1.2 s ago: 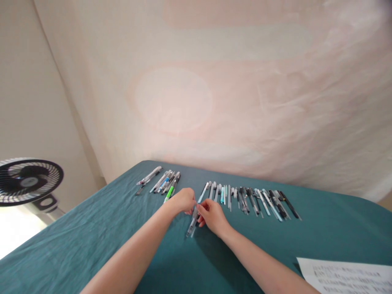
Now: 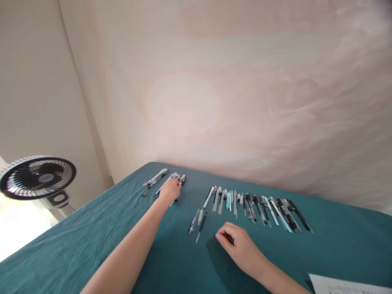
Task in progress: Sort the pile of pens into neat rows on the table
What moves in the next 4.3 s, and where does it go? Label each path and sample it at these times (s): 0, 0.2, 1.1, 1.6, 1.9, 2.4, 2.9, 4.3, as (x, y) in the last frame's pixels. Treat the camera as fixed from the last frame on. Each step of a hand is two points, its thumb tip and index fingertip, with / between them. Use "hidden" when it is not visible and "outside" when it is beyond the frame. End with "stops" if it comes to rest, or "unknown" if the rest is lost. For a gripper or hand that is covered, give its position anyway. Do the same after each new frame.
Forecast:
clear pen with black grip: (183, 180) (182, 181) (220, 191) (242, 237) (238, 249) (224, 246) (222, 245) (205, 200)
left hand: (180, 186)/(179, 187) (184, 189)/(180, 188) (216, 196)/(211, 202) (245, 232)/(243, 234) (244, 217)/(246, 228) (241, 217)/(240, 227) (240, 217)/(242, 226) (204, 184)/(208, 182)
right hand: (220, 235)/(219, 244) (222, 237)/(221, 247) (240, 215)/(233, 219) (251, 211)/(244, 210) (243, 215)/(236, 213) (242, 214)/(234, 217) (242, 214)/(235, 217) (217, 218)/(211, 216)

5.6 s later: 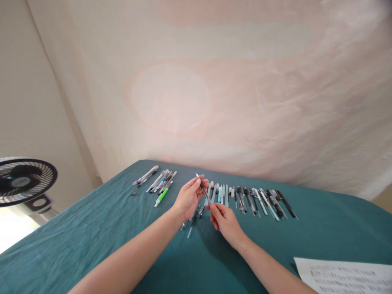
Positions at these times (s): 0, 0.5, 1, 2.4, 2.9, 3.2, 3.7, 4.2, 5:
clear pen with black grip: (204, 190) (205, 188) (207, 189) (211, 198) (212, 200) (212, 200) (217, 198) stops
left hand: (201, 181)/(203, 177) (198, 180)/(199, 177) (198, 180)/(200, 178) (202, 183)/(206, 182) (204, 185)/(207, 185) (203, 185)/(206, 185) (204, 189)/(203, 194) (202, 217)/(198, 215) (203, 218)/(198, 213)
right hand: (212, 205)/(207, 210) (221, 200)/(216, 211) (223, 200)/(219, 210) (215, 204)/(214, 209) (215, 204)/(213, 207) (215, 204)/(213, 209) (219, 202)/(217, 207) stops

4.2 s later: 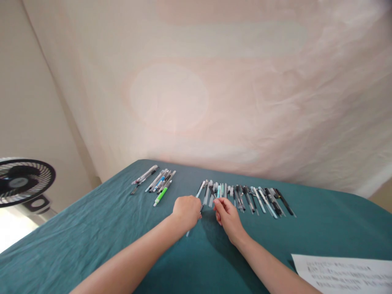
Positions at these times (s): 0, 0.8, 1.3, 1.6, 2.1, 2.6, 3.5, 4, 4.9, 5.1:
clear pen with black grip: (215, 198) (214, 198) (211, 200) (209, 201) (210, 206) (210, 219) (202, 228) (199, 230) stops
black ink pen refill: hidden hidden hidden hidden (189, 183) (195, 229) (193, 232) stops
left hand: (200, 216)/(196, 214) (201, 217)/(197, 212) (207, 187)/(209, 188) (204, 182)/(206, 184) (185, 166)/(188, 169) (206, 206)/(205, 210) (179, 185)/(178, 183) (170, 185)/(166, 183) (170, 183)/(165, 185) (174, 178)/(170, 182)
right hand: (217, 201)/(215, 207) (217, 201)/(215, 207) (215, 202)/(211, 208) (212, 205)/(208, 209) (211, 207)/(208, 211) (209, 213)/(210, 211) (206, 222)/(205, 213) (207, 222)/(205, 214) (208, 217)/(204, 213) (208, 214)/(205, 212)

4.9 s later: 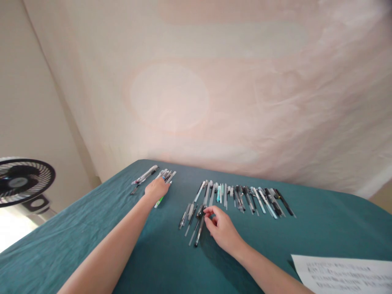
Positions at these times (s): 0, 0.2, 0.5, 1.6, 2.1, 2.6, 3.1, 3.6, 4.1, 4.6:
frosted grey pen: (170, 178) (176, 177) (208, 179) (214, 206) (213, 206) (212, 206) (200, 217) (199, 208) (201, 208) (203, 197)
frosted pen cap: hidden hidden hidden hidden hidden hidden (222, 196) (212, 213) (208, 213) hidden
left hand: (170, 183)/(165, 185) (174, 178)/(170, 182) (199, 183)/(197, 191) (220, 201)/(219, 211) (219, 201)/(219, 211) (219, 202)/(220, 211) (214, 195)/(215, 206) (206, 191)/(206, 195) (203, 189)/(206, 191) (201, 183)/(202, 184)
right hand: (208, 218)/(204, 214) (208, 215)/(205, 212) (226, 193)/(220, 194) (220, 198)/(218, 208) (220, 199)/(219, 209) (220, 199)/(219, 209) (224, 195)/(219, 199) (212, 207)/(213, 210) (212, 212)/(212, 210) (211, 205)/(205, 215)

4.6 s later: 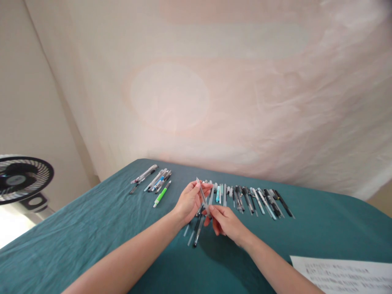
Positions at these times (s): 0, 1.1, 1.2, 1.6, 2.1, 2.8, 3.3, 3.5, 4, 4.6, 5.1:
frosted grey pen: (203, 198) (204, 189) (204, 189) (204, 189) (203, 189) (203, 189) (202, 189) (202, 189) (199, 189) (192, 184) (187, 180)
left hand: (200, 183)/(202, 184) (202, 187)/(202, 188) (202, 187)/(203, 188) (202, 187)/(202, 187) (201, 187)/(202, 187) (201, 187)/(202, 188) (200, 187)/(199, 189) (200, 186)/(199, 190) (198, 185)/(197, 189) (190, 179)/(191, 181) (186, 175)/(187, 177)
right hand: (211, 206)/(205, 215) (223, 197)/(218, 205) (224, 196)/(218, 206) (224, 196)/(218, 205) (221, 197)/(218, 202) (220, 199)/(216, 203) (219, 199)/(215, 205) (218, 200)/(216, 206) (217, 203)/(216, 204) (215, 216)/(217, 222) (215, 223)/(217, 228)

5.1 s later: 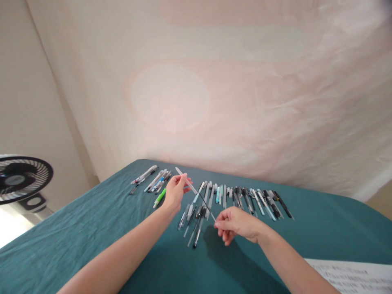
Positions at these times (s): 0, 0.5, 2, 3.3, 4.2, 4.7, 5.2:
frosted grey pen: (187, 180) (206, 201) (200, 196) (214, 227) (209, 228) stops
pen refill with frosted end: (207, 207) (212, 210) hidden (218, 240) (212, 239) stops
left hand: (187, 176)/(187, 178) (209, 194)/(209, 196) (204, 190)/(203, 192) (218, 217)/(220, 223) (169, 182)/(168, 178) (164, 182)/(161, 181) (166, 183)/(161, 181)
right hand: (215, 224)/(217, 228) (212, 221)/(215, 225) (208, 220)/(206, 220) (214, 226)/(214, 218) (215, 224)/(216, 215) (217, 219)/(217, 212) (235, 225)/(232, 222)

